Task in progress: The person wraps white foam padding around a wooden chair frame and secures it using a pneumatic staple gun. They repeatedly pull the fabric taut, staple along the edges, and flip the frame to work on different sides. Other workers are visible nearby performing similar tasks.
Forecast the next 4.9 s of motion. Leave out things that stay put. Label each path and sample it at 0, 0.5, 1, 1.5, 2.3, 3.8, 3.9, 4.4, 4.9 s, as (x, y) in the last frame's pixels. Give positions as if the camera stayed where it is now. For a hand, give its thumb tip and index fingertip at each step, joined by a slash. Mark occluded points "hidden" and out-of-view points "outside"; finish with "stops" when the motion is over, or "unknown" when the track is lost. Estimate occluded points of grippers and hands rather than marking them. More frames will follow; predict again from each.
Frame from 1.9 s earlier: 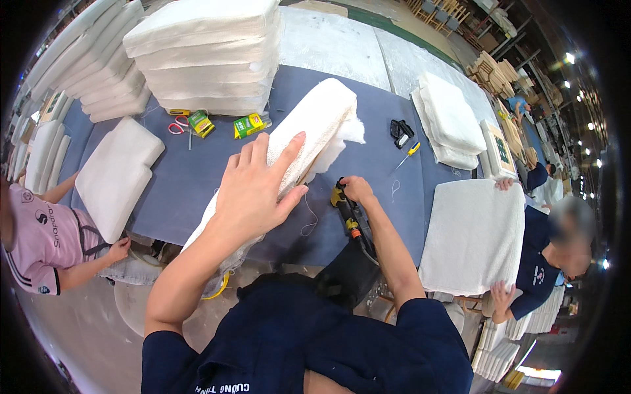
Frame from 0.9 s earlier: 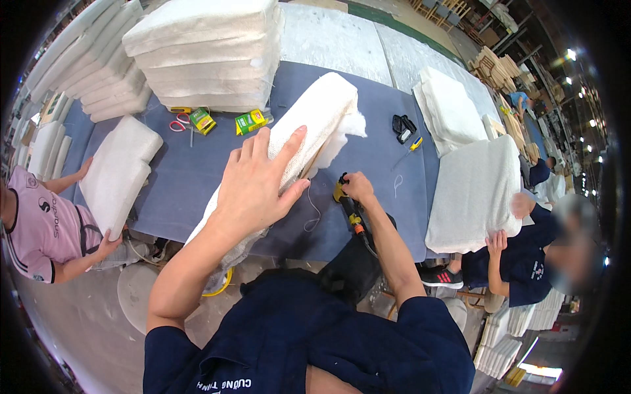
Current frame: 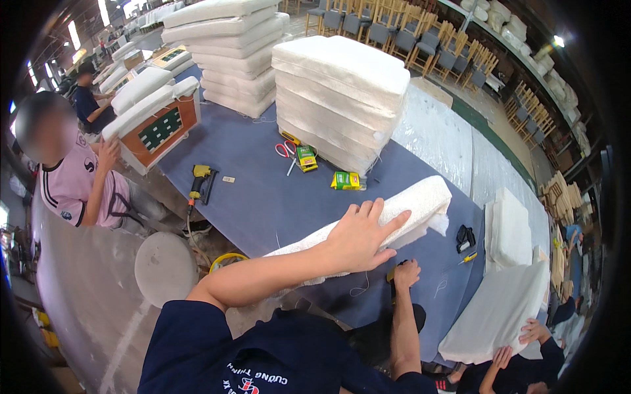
white upholstered wooden seat frame: (380, 225) (376, 226) (383, 230) (392, 227) (393, 226) (391, 225) (390, 224) (393, 233) (377, 248)
yellow pneumatic staple gun: (393, 281) (393, 283) (396, 283) (400, 290) (398, 287) (395, 287) (395, 286) (415, 285) (442, 336)
silver strip of staples: hidden hidden hidden hidden hidden (411, 266) (410, 266) (444, 301) (422, 289)
left hand: (390, 250)/(410, 210) (389, 248)/(409, 210) (380, 250)/(402, 212) (382, 245)/(404, 207) (383, 248)/(405, 210) (380, 245)/(402, 207) (381, 245)/(403, 207) (373, 238)/(396, 201) (370, 229)/(393, 197)
right hand: (404, 265)/(406, 264) (400, 266)/(408, 264) (414, 260)/(414, 261) (418, 275)/(419, 278) (412, 269)/(416, 266) (404, 271)/(405, 275) (404, 273)/(404, 278) (435, 293)/(432, 287) (439, 348)/(443, 342)

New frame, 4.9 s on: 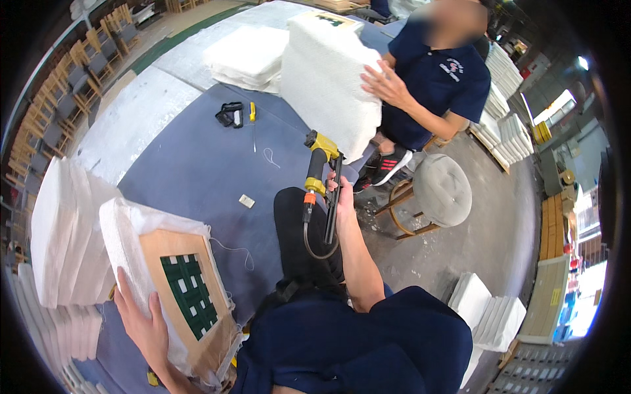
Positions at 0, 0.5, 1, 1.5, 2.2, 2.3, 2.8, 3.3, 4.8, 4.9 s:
white upholstered wooden seat frame: (170, 288) (155, 284) (153, 286) (150, 288) (145, 284) (145, 283) (150, 294) (153, 299) (149, 307) (149, 306)
yellow pneumatic staple gun: (321, 169) (248, 238) (252, 242) (247, 248) (248, 252) (248, 250) (252, 246) (271, 226) (165, 271) (161, 264)
silver strip of staples: (254, 194) (240, 213) (237, 221) (236, 234) (237, 240) hidden hidden hidden hidden hidden
left hand: (150, 296)/(120, 270) (156, 294)/(122, 270) (158, 294)/(123, 272) (158, 293)/(123, 269) (162, 292)/(125, 268) (163, 291)/(126, 267) (148, 292)/(118, 271) (123, 291)/(115, 268) (127, 293)/(104, 274) (128, 293)/(105, 273)
right hand: (337, 173)/(330, 169) (238, 219)/(246, 217) (241, 231)/(246, 225) (241, 243)/(230, 220) (247, 252)/(232, 224) (240, 246)/(228, 224) (236, 223)/(238, 216) (252, 232)/(266, 216) (171, 289)/(161, 277) (168, 283)/(161, 273)

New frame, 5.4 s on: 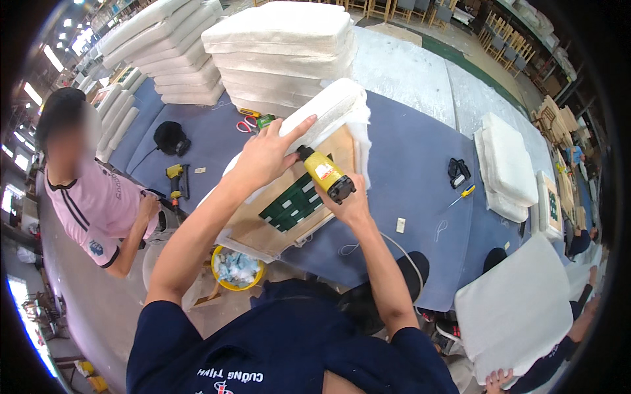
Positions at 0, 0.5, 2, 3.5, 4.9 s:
white upholstered wooden seat frame: (299, 172) (294, 168) (290, 175) (286, 176) (331, 190)
yellow pneumatic staple gun: (326, 175) (317, 184) (305, 201) (298, 205) (428, 240)
left hand: (297, 157)/(316, 117) (285, 142)/(290, 117) (266, 151)/(270, 127) (252, 169)/(259, 144) (306, 236)/(306, 181)
right hand: (316, 190)/(325, 173) (305, 196)/(314, 183) (297, 209)/(301, 196) (287, 217)/(296, 203) (339, 249)/(327, 257)

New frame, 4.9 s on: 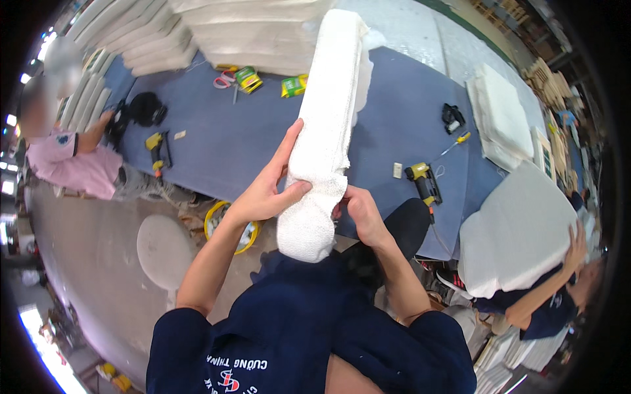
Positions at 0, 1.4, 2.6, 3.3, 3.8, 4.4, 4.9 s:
white upholstered wooden seat frame: (325, 133) (349, 116) (353, 92) (338, 99) (327, 116) (304, 95) (304, 89)
small cream rectangular tab: (397, 170) (397, 170) hidden hidden (306, 257) (247, 139) (243, 128)
left hand: (303, 187)/(296, 126) (283, 146)/(302, 105) (388, 186)/(395, 173) (367, 200)/(370, 195) (302, 264)/(305, 258) (269, 164)/(258, 138) (269, 157)/(255, 131)
right hand: (342, 198)/(327, 209) (299, 169)/(303, 182) (266, 164)/(279, 171) (272, 154)/(279, 166) (292, 168)/(300, 181) (291, 151)/(291, 162) (289, 153)/(284, 157)

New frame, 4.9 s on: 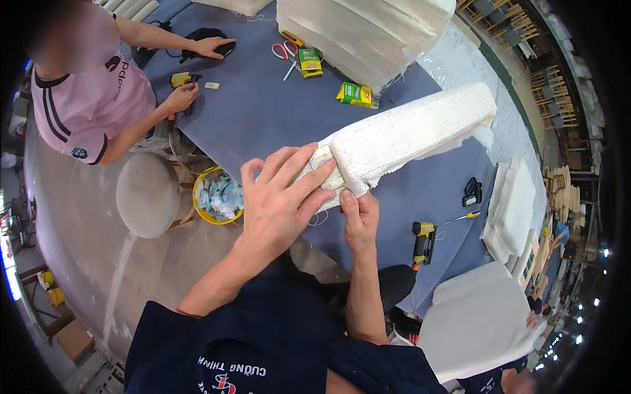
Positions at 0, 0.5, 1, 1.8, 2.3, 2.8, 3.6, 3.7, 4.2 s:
white upholstered wooden seat frame: (394, 140) (395, 143) (402, 135) (370, 138) (393, 142) (386, 132) (360, 144) (379, 154) (413, 189)
yellow pneumatic staple gun: (424, 242) (424, 242) (424, 242) (424, 242) (429, 244) (344, 231) (367, 210) (396, 236) (408, 247)
left hand: (326, 196)/(328, 163) (323, 199)/(324, 170) (322, 189)/(320, 152) (321, 168)/(322, 105) (343, 165)/(348, 102) (321, 156)/(333, 92) (323, 162)/(316, 98) (351, 196)/(329, 131) (345, 173)/(346, 150)
right hand: (342, 192)/(333, 190) (338, 193)/(332, 208) (334, 186)/(330, 201) (391, 199)/(399, 190) (423, 240)/(434, 232) (331, 245)/(346, 215) (364, 219)/(373, 210) (385, 230)/(395, 222) (414, 254)/(396, 240)

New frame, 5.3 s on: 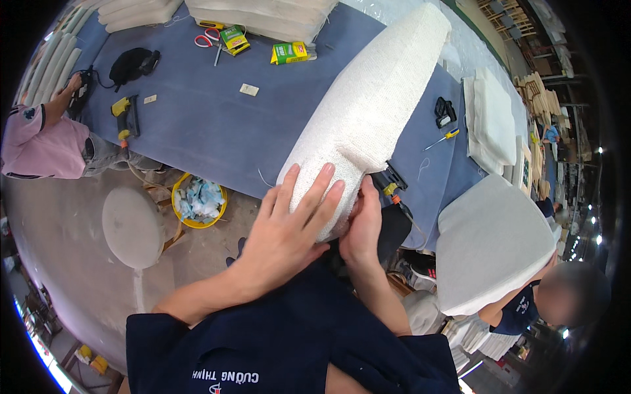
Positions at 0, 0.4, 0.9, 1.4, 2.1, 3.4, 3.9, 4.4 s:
white upholstered wooden seat frame: (360, 118) (352, 112) (322, 87) (324, 85) (317, 82) (328, 86) hidden hidden
yellow pneumatic staple gun: (389, 182) (389, 182) (389, 182) (378, 174) (300, 181) (409, 153) stops
left hand: (318, 241)/(334, 181) (297, 216)/(317, 175) (278, 199)/(294, 155) (261, 189)/(279, 146) (258, 190)/(273, 147) (293, 26)/outside unknown
right hand: (373, 177)/(346, 169) (352, 179)/(324, 169) (306, 163)/(285, 163) (366, 176)/(378, 159) (308, 201)/(311, 175) (463, 252)/(467, 250) (550, 295)/(555, 304) (524, 290)/(529, 295)

